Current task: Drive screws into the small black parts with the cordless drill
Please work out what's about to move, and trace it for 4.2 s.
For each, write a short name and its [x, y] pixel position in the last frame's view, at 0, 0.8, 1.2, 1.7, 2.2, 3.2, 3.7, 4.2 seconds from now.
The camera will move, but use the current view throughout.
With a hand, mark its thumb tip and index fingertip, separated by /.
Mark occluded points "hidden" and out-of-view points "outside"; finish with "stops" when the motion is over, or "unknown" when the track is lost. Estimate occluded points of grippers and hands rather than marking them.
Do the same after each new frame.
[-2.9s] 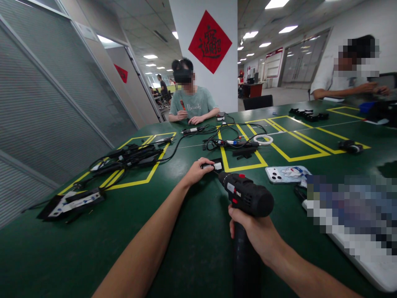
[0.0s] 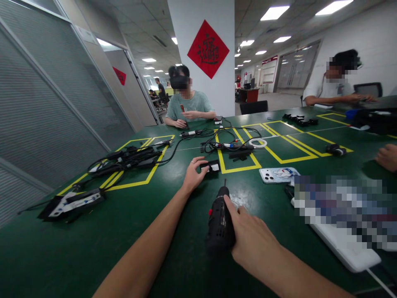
black cordless drill: [222, 222] [218, 214] [224, 225] stops
small black rectangular part: [210, 166] [211, 167] [213, 166] [210, 168] [212, 171] hidden hidden [38, 268]
small white strip: [212, 167] [213, 168] [212, 168] [210, 169] [214, 170] [219, 167] [218, 169] [203, 182]
left hand: [208, 168]/[210, 163] [212, 174]/[214, 165] [225, 164]/[228, 153] [212, 174]/[212, 161] [212, 173]/[214, 169] unknown
right hand: [234, 240]/[226, 195] [209, 243]/[218, 195] [233, 145]/[223, 155] [237, 159]/[236, 155] [222, 171]/[219, 167] [226, 170]/[224, 165] [225, 172]/[224, 168] [212, 183]/[208, 178]

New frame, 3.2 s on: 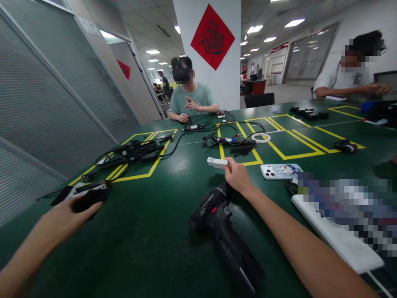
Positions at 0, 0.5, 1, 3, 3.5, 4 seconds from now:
small white strip: [217, 162] [216, 165] [199, 177] hidden hidden [12, 258]
right hand: [226, 166]/[224, 160] [224, 167]/[223, 163] [210, 178]/[207, 173] [204, 183]/[198, 174] [211, 176]/[205, 168] [217, 177]/[210, 164]

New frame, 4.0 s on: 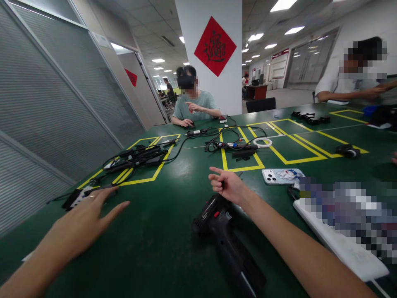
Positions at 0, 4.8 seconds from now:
right hand: [219, 181]/[212, 168] [198, 204]/[187, 199]

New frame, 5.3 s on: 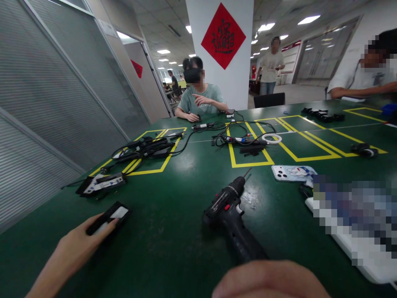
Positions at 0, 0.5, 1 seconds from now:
small black rectangular part: [109, 220] [201, 173] [226, 162]
small white strip: [115, 216] [202, 174] [228, 163]
left hand: [114, 219]/[109, 215] [205, 176]/[202, 169] [228, 166]/[228, 160]

